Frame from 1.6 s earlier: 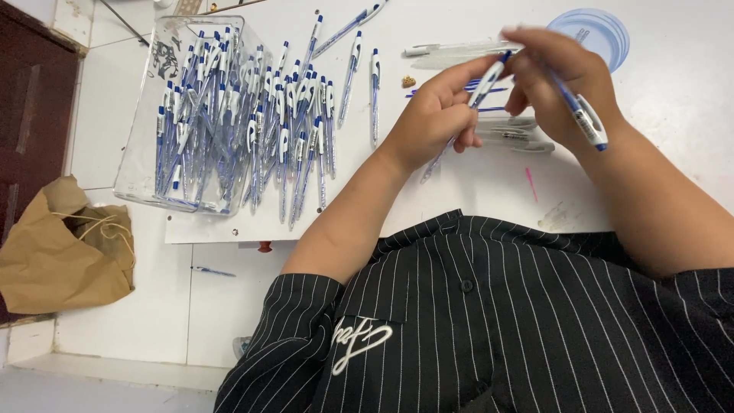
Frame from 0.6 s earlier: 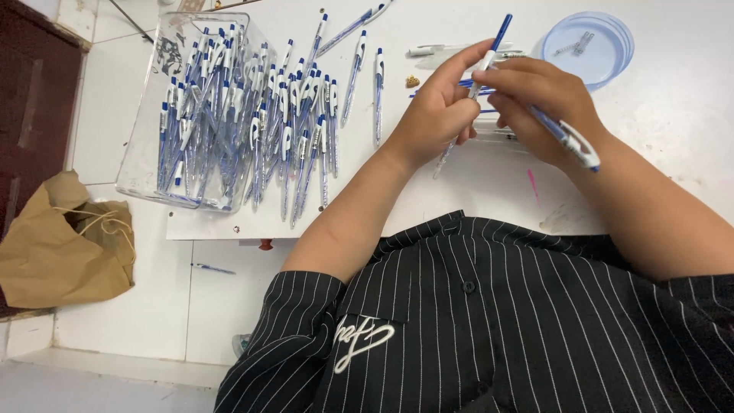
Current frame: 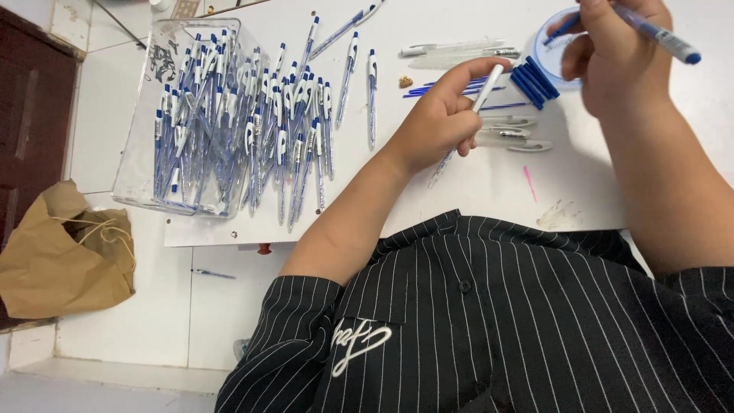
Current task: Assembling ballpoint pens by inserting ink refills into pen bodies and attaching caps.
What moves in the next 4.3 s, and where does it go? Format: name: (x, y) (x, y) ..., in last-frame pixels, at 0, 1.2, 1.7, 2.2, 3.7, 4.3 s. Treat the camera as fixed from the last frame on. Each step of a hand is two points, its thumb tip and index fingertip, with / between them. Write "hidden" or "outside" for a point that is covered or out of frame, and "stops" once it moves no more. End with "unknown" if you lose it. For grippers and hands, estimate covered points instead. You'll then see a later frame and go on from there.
blue and white ballpoint pen: (645, 26) (632, 61) (699, 27) (627, 53) (479, 161) (568, 106)
clear pen with white clip: (468, 122) (539, 39) (594, 9) (557, 89) hidden hidden
clear pen with white clip: (372, 98) (372, 98) (372, 98) (372, 98) (375, 67) (470, 83)
blue pen plunger: (372, 52) (372, 52) (372, 52) (372, 52) (374, 53) (477, 17)
left hand: (472, 125)/(501, 61) (464, 68)/(472, 84) (461, 67)/(465, 74) (465, 72)/(466, 75) (380, 91)/(369, 80) (465, 84)/(481, 69)
right hand: (584, 1)/(575, 3) (596, 12)/(571, 17) outside (555, 33)/(542, 36) (455, 152)/(452, 130) (510, 92)/(492, 70)

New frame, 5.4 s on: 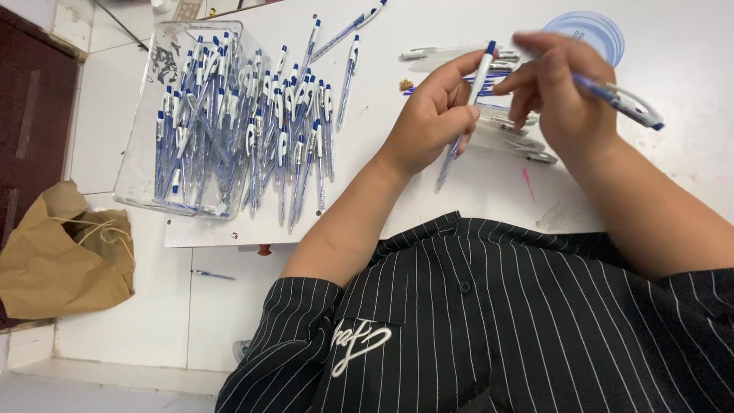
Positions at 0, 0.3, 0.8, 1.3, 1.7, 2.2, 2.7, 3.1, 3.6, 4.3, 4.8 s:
blue and white ballpoint pen: (596, 89) (589, 85) (605, 68) (588, 85) (575, 116) (658, 44) (547, 107) (538, 130) (617, 70) (696, 27) (666, 30)
clear pen with white clip: (466, 115) (468, 127) (465, 130) (464, 128) (470, 120) (476, 144) (482, 121) (491, 97) (543, 49) (615, 19) (594, 10)
blue pen plunger: (491, 48) (515, 74) (523, 70) (507, 52) (501, 38) (559, 31) (517, 81) hidden hidden hidden hidden
left hand: (474, 111)/(490, 53) (472, 129)/(513, 81) (474, 127)/(513, 80) (477, 111)/(499, 65) (476, 113)/(491, 54) (487, 139)/(520, 74) (487, 111)/(487, 50) (474, 76)/(448, 48) (475, 79)/(482, 95) (477, 81)/(480, 81) (562, 50)/(557, 39)
right hand: (548, 58)/(516, 42) (530, 63)/(521, 67) (541, 47)/(533, 53) (526, 78)/(500, 76) (515, 90)/(496, 80) (593, 3)/(581, 8) (509, 97)/(507, 75) (487, 123)/(488, 90) (568, 31)/(550, 36) outside outside

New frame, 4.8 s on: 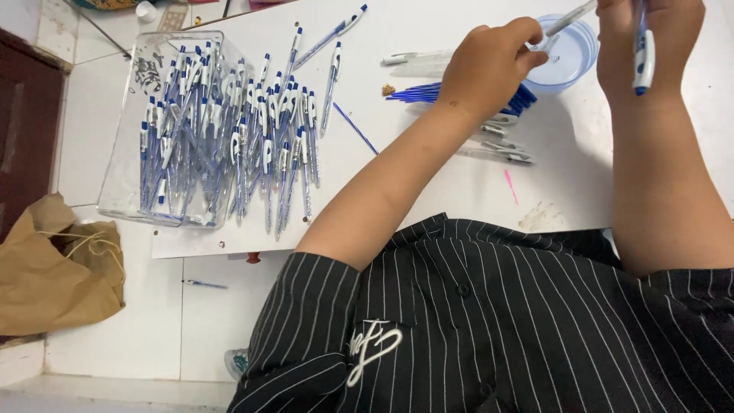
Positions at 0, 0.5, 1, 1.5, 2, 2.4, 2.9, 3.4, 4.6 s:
blue and white ballpoint pen: (641, 34) (586, 111) (471, 178) (503, 137) (506, 126) (547, 116) (577, 80) (581, 79) (567, 77)
clear pen with white clip: (570, 17) (528, 105) (431, 167) (447, 170) stops
clear pen with white clip: (330, 87) (330, 87) (330, 87) (330, 87) (323, 42) (408, 35) (466, 80) (480, 90) (453, 118)
blue pen plunger: (338, 45) (338, 45) (338, 45) (338, 45) hidden hidden hidden (485, 20) (496, 33)
left hand: (543, 55)/(538, 44) (352, 101)/(375, 85) (350, 114)/(354, 120) (360, 79)/(356, 67) (315, 62)/(312, 64) (412, 46)/(418, 27) (465, 89)/(481, 66) (482, 106)/(486, 72) (457, 120)/(484, 56)
right hand: outside (513, 94)/(520, 86) (440, 178)/(440, 151) (468, 121)/(475, 101) (466, 112)/(478, 96) (478, 102)/(467, 83) (512, 65)/(515, 45) (501, 79)/(498, 63) (539, 62)/(480, 49)

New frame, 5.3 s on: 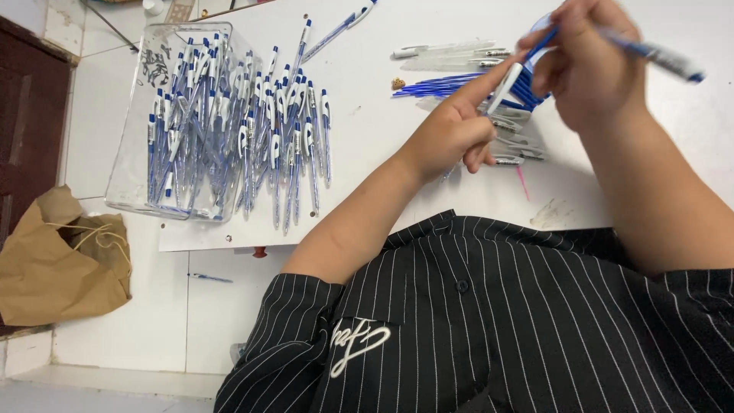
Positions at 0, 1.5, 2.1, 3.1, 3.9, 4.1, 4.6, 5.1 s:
blue and white ballpoint pen: (633, 47) (682, 37) (720, 13) (588, 56) (517, 105) (525, 105) (567, 95) (569, 101)
clear pen with white clip: (484, 117) (573, 24) (610, 11) (574, 22) hidden hidden hidden hidden
blue ink refill: hidden (493, 57) (506, 37) (457, 79) hidden hidden hidden hidden
blue and white ballpoint pen: (326, 137) (326, 137) (326, 137) (326, 137) (319, 135) (334, 118) (386, 60) (464, 106)
left hand: (483, 136)/(516, 55) (460, 65)/(468, 79) (449, 60)/(455, 69) (424, 83)/(431, 82) (357, 96)/(348, 82) (361, 94)/(366, 75) (392, 72)/(386, 45) (466, 73)/(477, 49)
right hand: (572, 8)/(559, 16) outside/(603, 4) outside (548, 44)/(566, 25) (484, 80)/(502, 60) (494, 73)/(505, 57) (529, 42)/(531, 39) (500, 100)/(493, 76)

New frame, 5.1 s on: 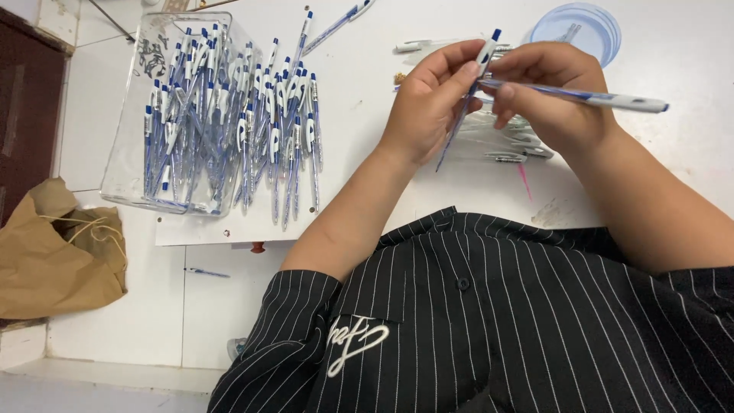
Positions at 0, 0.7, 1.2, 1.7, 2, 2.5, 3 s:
blue and white ballpoint pen: (573, 96) (537, 122) (592, 81) (634, 58) (579, 98) (583, 85) (575, 91)
blue and white ballpoint pen: (468, 101) (473, 80) (485, 113) (481, 94) (476, 91) (476, 89) (464, 109)
left hand: (469, 68)/(480, 42) (475, 74)/(475, 48) (496, 92)/(505, 67) (488, 101)/(500, 64) (485, 95)/(487, 55) (487, 95)/(490, 53) (488, 100)/(492, 51)
right hand: (503, 95)/(497, 70) (481, 96)/(486, 76) (534, 44)/(527, 47) (597, 20)/(536, 29) (504, 92)/(503, 71) (509, 78)/(506, 67) (500, 91)/(493, 87)

